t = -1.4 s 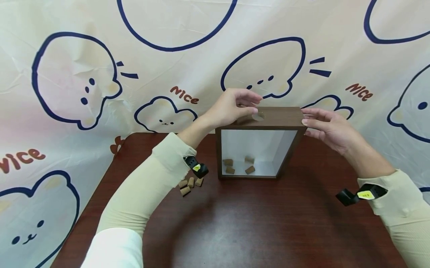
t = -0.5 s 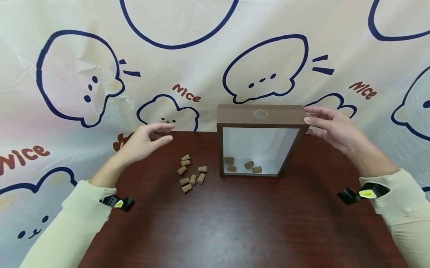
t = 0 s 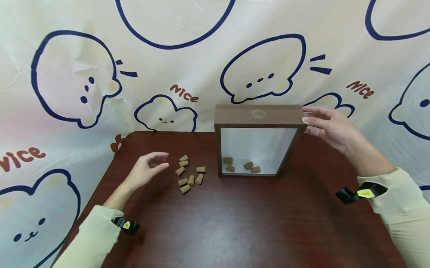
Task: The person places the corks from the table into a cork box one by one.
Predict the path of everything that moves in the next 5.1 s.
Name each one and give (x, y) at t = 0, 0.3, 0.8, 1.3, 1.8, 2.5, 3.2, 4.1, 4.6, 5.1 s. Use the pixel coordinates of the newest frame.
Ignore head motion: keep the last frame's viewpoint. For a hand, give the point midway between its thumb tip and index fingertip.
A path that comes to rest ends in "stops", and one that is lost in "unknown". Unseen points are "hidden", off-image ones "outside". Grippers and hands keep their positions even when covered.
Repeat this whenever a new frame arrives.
small brown cork: (180, 170) (180, 170) (180, 170) (180, 170) (170, 164) (167, 137) (201, 106) (250, 102) (253, 105) (256, 104)
left hand: (165, 159) (169, 168) (175, 171) (175, 171) (165, 165) (163, 137) (197, 107) (247, 101) (249, 103) (251, 103)

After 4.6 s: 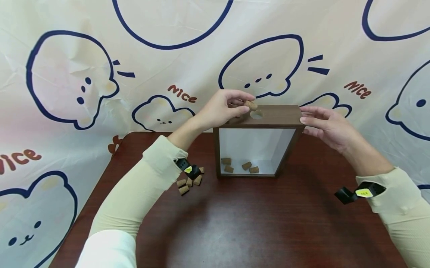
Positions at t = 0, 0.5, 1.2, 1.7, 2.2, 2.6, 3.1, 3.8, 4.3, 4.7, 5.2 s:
small brown cork: (251, 105) (254, 105) (256, 112) (259, 160) stops
small brown cork: (182, 164) (182, 164) (182, 164) (182, 164) (182, 164) (182, 164) (182, 164) (182, 164) (184, 163) (183, 164) (171, 154)
small brown cork: (182, 159) (182, 159) (182, 159) (182, 159) (182, 159) (182, 159) (182, 159) (182, 159) (184, 157) (181, 153) (174, 150)
left hand: (248, 104) (249, 104) (257, 106) (256, 106) (201, 110) (165, 132) (163, 153) (174, 165) (179, 165) (178, 165) (166, 155)

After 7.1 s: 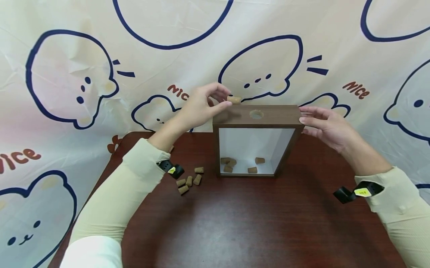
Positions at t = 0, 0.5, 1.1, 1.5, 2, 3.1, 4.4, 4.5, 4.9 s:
small brown cork: (234, 100) (247, 102) (253, 106) (257, 111) (243, 161) stops
left hand: (226, 100) (241, 99) (255, 104) (258, 106) (238, 98) (152, 123) (162, 141) (163, 142) (166, 146)

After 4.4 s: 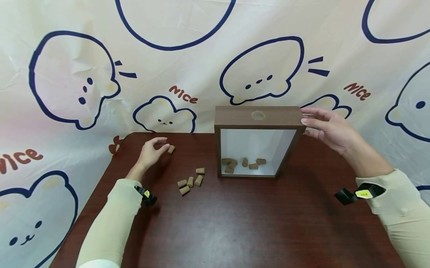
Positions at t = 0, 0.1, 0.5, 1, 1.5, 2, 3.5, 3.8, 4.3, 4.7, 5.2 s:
small brown cork: (171, 149) (171, 149) (172, 149) (171, 149) (167, 149) (159, 135) (214, 98) (228, 98) (253, 102) (259, 103) (260, 111)
left hand: (163, 142) (164, 142) (167, 146) (168, 148) (164, 147) (156, 134) (213, 95) (228, 96) (250, 105) (256, 107) (257, 110)

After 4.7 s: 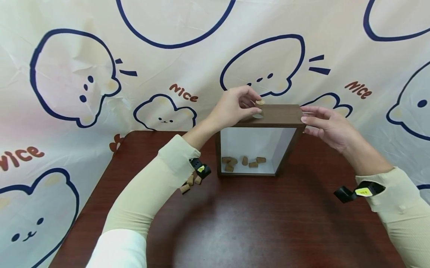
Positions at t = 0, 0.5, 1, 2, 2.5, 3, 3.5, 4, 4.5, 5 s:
small brown cork: (259, 102) (260, 110) (251, 159) stops
small brown cork: (182, 181) (182, 181) (182, 181) (182, 181) (182, 181) (182, 181) (183, 180) (176, 174) (168, 158) (175, 138)
left hand: (256, 106) (257, 108) (228, 100) (166, 162) (171, 178) (176, 182) (178, 180) (170, 174) (164, 158) (170, 138)

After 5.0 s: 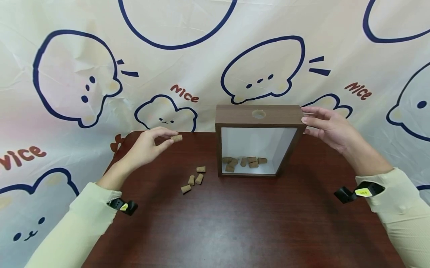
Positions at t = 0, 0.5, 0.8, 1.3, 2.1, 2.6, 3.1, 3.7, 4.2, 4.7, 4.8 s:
small brown cork: (176, 138) (192, 117) (207, 109) (242, 107) (255, 106) (258, 107) (258, 113) (269, 164) stops
left hand: (171, 138) (187, 117) (203, 109) (238, 106) (253, 107) (256, 107) (257, 108) (228, 108) (186, 140) (174, 166) (174, 172)

